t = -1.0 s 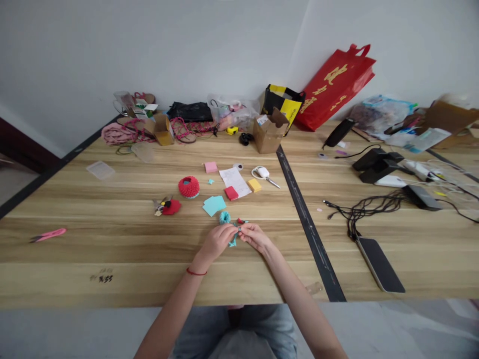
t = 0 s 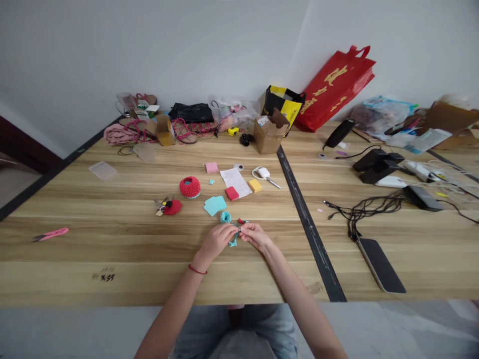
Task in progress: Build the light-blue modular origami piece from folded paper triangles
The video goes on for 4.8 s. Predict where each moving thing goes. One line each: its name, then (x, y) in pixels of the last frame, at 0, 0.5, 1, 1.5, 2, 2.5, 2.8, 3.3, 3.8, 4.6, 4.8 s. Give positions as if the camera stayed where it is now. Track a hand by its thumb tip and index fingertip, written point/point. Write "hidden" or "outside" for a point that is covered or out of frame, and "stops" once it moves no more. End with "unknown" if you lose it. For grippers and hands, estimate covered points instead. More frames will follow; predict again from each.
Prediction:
light-blue modular origami piece: (225, 217) (225, 217) (225, 217) (225, 217) (225, 218) (230, 219) (231, 225) stops
small light-blue folded paper triangle: (239, 231) (240, 231) (240, 230) (238, 230) (243, 227) (245, 223) (247, 222) (245, 225) stops
left hand: (235, 231)/(238, 232) (235, 233)/(239, 232) (236, 231)/(238, 232) (236, 232)/(238, 233) (231, 223)/(222, 215) (234, 226)/(229, 214) (228, 226)/(236, 217) (233, 226)/(235, 219) stops
right hand: (240, 230)/(240, 231) (241, 230)/(240, 230) (242, 230)/(241, 231) (240, 229)/(239, 231) (243, 226)/(243, 227) (247, 224)/(245, 225) (248, 223)/(247, 224) (246, 226)/(245, 228) stops

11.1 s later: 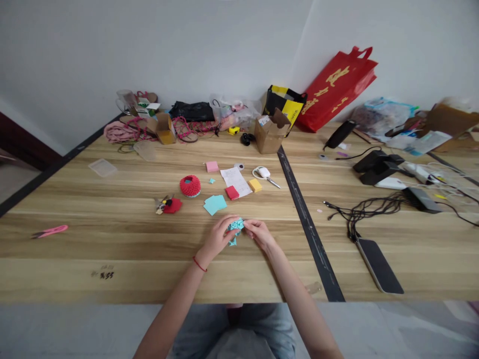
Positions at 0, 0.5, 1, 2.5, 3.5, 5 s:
light-blue modular origami piece: (236, 225) (236, 225) (236, 225) (220, 214) (228, 225) (227, 220)
left hand: (237, 230)/(241, 219) (237, 228)/(239, 219) (238, 227)/(240, 220) (224, 217)/(220, 210) (238, 228)/(233, 220) (235, 226)/(236, 227)
right hand: (245, 223)/(243, 228) (244, 225)/(244, 228) (243, 226)/(244, 228) (236, 231)/(232, 230) (244, 224)/(244, 220) (242, 229)/(242, 227)

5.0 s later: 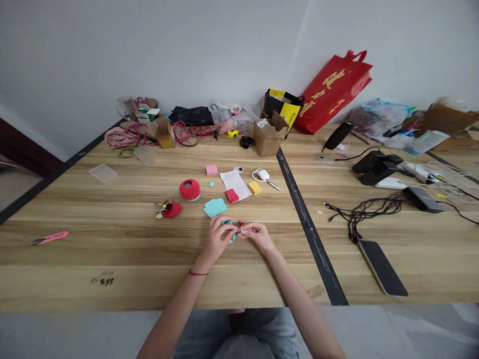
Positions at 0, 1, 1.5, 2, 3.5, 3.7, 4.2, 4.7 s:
light-blue modular origami piece: (227, 223) (227, 220) (227, 220) (227, 220) (227, 220) (227, 220) (227, 222) (237, 225)
small light-blue folded paper triangle: (239, 230) (239, 230) (238, 230) (238, 231) (240, 231) (242, 231) (254, 223) (253, 221)
left hand: (235, 229)/(236, 230) (235, 231)/(238, 232) (235, 230)/(237, 232) (235, 230)/(237, 233) (235, 237)/(240, 235) (236, 235)/(239, 233) (232, 227)/(227, 217) (237, 231)/(236, 220)
right hand: (242, 233)/(242, 230) (242, 232)/(242, 230) (241, 232)/(240, 231) (241, 232)/(240, 232) (242, 232)/(243, 231) (243, 231)/(243, 229) (251, 225)/(255, 225) (253, 223)/(252, 223)

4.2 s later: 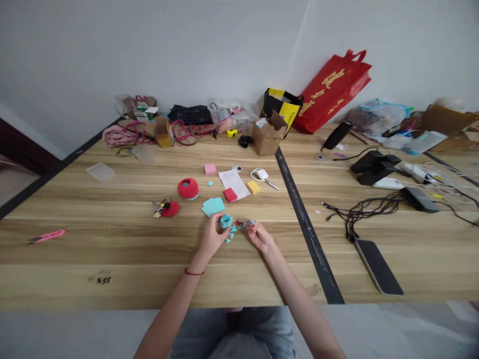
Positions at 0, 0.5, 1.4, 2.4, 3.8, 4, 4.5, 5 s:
light-blue modular origami piece: (225, 221) (235, 224) (237, 225) (237, 225) (233, 221) (232, 220) (229, 218) (229, 218)
left hand: (230, 226)/(225, 216) (235, 230)/(234, 219) (233, 229)/(235, 219) (233, 228)/(234, 219) (233, 228)/(228, 217) stops

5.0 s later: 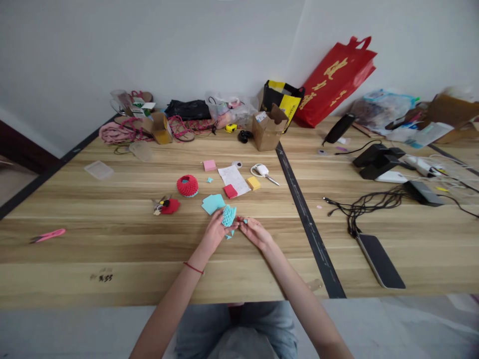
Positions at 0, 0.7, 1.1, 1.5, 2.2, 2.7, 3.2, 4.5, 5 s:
left hand: (225, 215)/(227, 210) (226, 216)/(232, 215) (232, 222)/(231, 214) (236, 227)/(231, 213) (238, 228)/(234, 215) (239, 229)/(235, 216) (239, 229)/(235, 217) (237, 231)/(232, 215) (235, 229)/(233, 219)

